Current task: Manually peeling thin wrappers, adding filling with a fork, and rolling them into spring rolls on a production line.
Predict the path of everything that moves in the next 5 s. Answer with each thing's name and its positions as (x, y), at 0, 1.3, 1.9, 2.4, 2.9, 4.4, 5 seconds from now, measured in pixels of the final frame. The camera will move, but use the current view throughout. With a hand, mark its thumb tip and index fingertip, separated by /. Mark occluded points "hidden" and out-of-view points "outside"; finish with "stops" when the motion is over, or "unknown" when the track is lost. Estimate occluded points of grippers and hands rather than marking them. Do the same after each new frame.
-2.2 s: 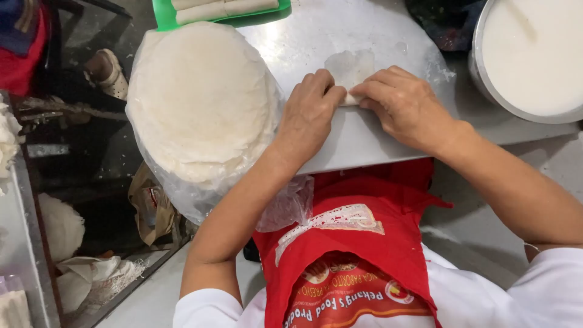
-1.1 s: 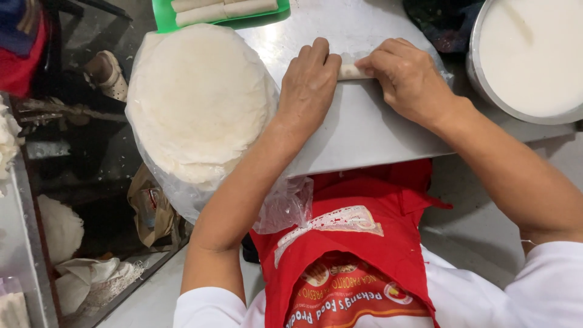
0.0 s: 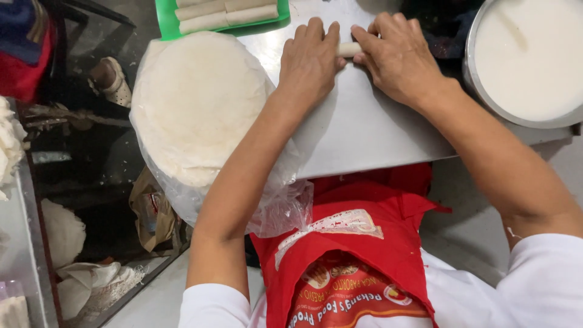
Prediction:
thin white spring roll wrapper: hidden hidden hidden hidden (200, 110) (343, 95) (345, 95)

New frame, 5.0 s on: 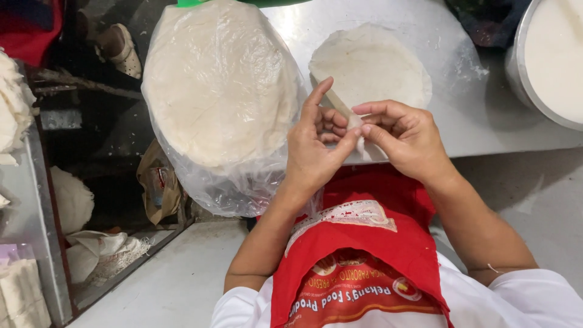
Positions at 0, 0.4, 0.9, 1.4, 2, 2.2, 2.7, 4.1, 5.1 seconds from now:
thin white spring roll wrapper: (371, 80) (367, 115) (372, 92) (381, 83) (369, 99) (374, 99) (375, 103) (401, 79) (383, 102)
left hand: (357, 133)/(326, 80) (317, 135)/(344, 88) (341, 153)/(314, 100) (330, 138)/(309, 93) (332, 122)/(332, 91) (325, 122)/(333, 89) (325, 126)/(346, 104) (152, 64)/(162, 78) (369, 166)/(366, 160)
right hand: (363, 128)/(356, 109) (359, 108)/(360, 98) (352, 115)/(348, 106) (371, 114)/(365, 109) (357, 123)/(350, 106) (367, 123)/(355, 117) (368, 116)/(352, 100) (470, 19)/(467, 32) (511, 75)/(524, 49)

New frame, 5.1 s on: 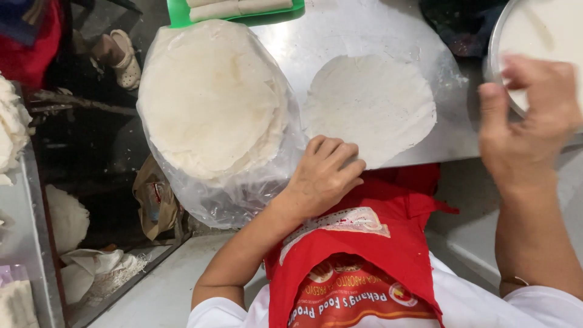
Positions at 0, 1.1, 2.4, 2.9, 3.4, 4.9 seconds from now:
thin white spring roll wrapper: (370, 110) (359, 118) (371, 116) stops
metal fork: hidden hidden hidden hidden (475, 40) (400, 144)
portion of brown filling: hidden hidden hidden hidden (434, 23) (359, 141)
left hand: (360, 172)/(357, 166) (350, 161)/(354, 170) (359, 170)/(355, 171) (359, 172)/(357, 168) (352, 160)/(351, 168) (355, 163)/(353, 164)
right hand: (486, 82)/(496, 58) (342, 120)/(355, 60) unknown

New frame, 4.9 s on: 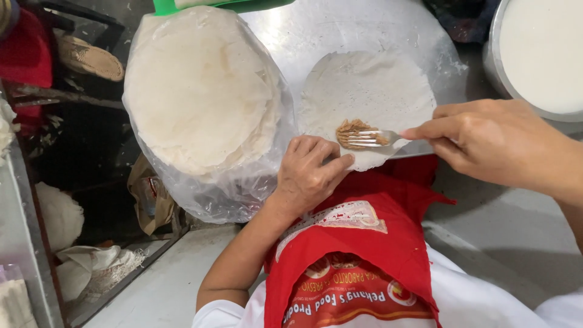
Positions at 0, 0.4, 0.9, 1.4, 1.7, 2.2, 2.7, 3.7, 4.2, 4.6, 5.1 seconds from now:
thin white spring roll wrapper: (366, 108) (365, 108) (365, 109) (368, 109) (370, 107) (360, 92) (366, 97) (344, 90) (352, 90) stops
metal fork: (397, 137) (390, 119) (391, 113) hidden hidden hidden hidden hidden hidden hidden hidden
left hand: (351, 157)/(349, 158) (352, 158)/(349, 159) (350, 159)/(348, 160) (351, 164)/(351, 160) (356, 158)/(350, 158) (355, 103)/(358, 96) (352, 129)/(353, 132) (310, 125)/(323, 119) (338, 117)/(347, 112) (346, 120)/(354, 111) (350, 119)/(350, 121)
right hand: (434, 140)/(405, 134) (429, 127)/(399, 120) (431, 127)/(401, 115) unknown

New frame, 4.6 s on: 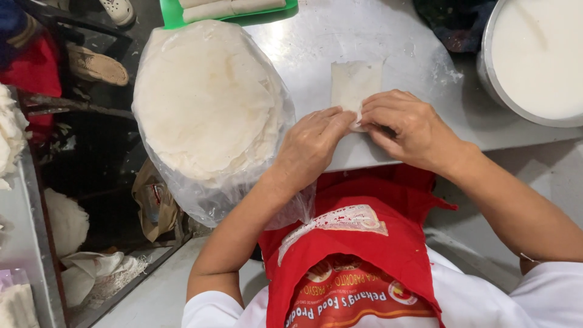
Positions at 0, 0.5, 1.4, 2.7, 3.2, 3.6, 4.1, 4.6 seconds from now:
left hand: (346, 125)/(354, 117) (350, 125)/(350, 126) (337, 126)/(351, 125) (347, 138)/(356, 108) (350, 116)/(348, 106) (350, 108)/(343, 110) (348, 98)/(340, 103) (322, 90)/(335, 97)
right hand: (364, 126)/(361, 127) (547, 83)/(500, 65) (402, 60)/(348, 53) (363, 133)/(361, 120) (359, 114)/(359, 109) (362, 111)/(361, 107) (360, 97)/(360, 97) (368, 88)/(365, 83)

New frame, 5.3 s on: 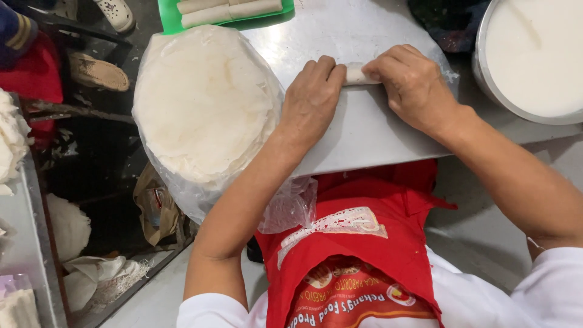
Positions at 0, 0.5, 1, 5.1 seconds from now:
thin white spring roll wrapper: (356, 75) (356, 63) (365, 121) hidden
left hand: (320, 79)/(334, 82) (339, 70)/(339, 49) (350, 123)/(361, 108) unknown
right hand: (389, 68)/(371, 73) (376, 73)/(366, 49) (372, 123)/(373, 122) unknown

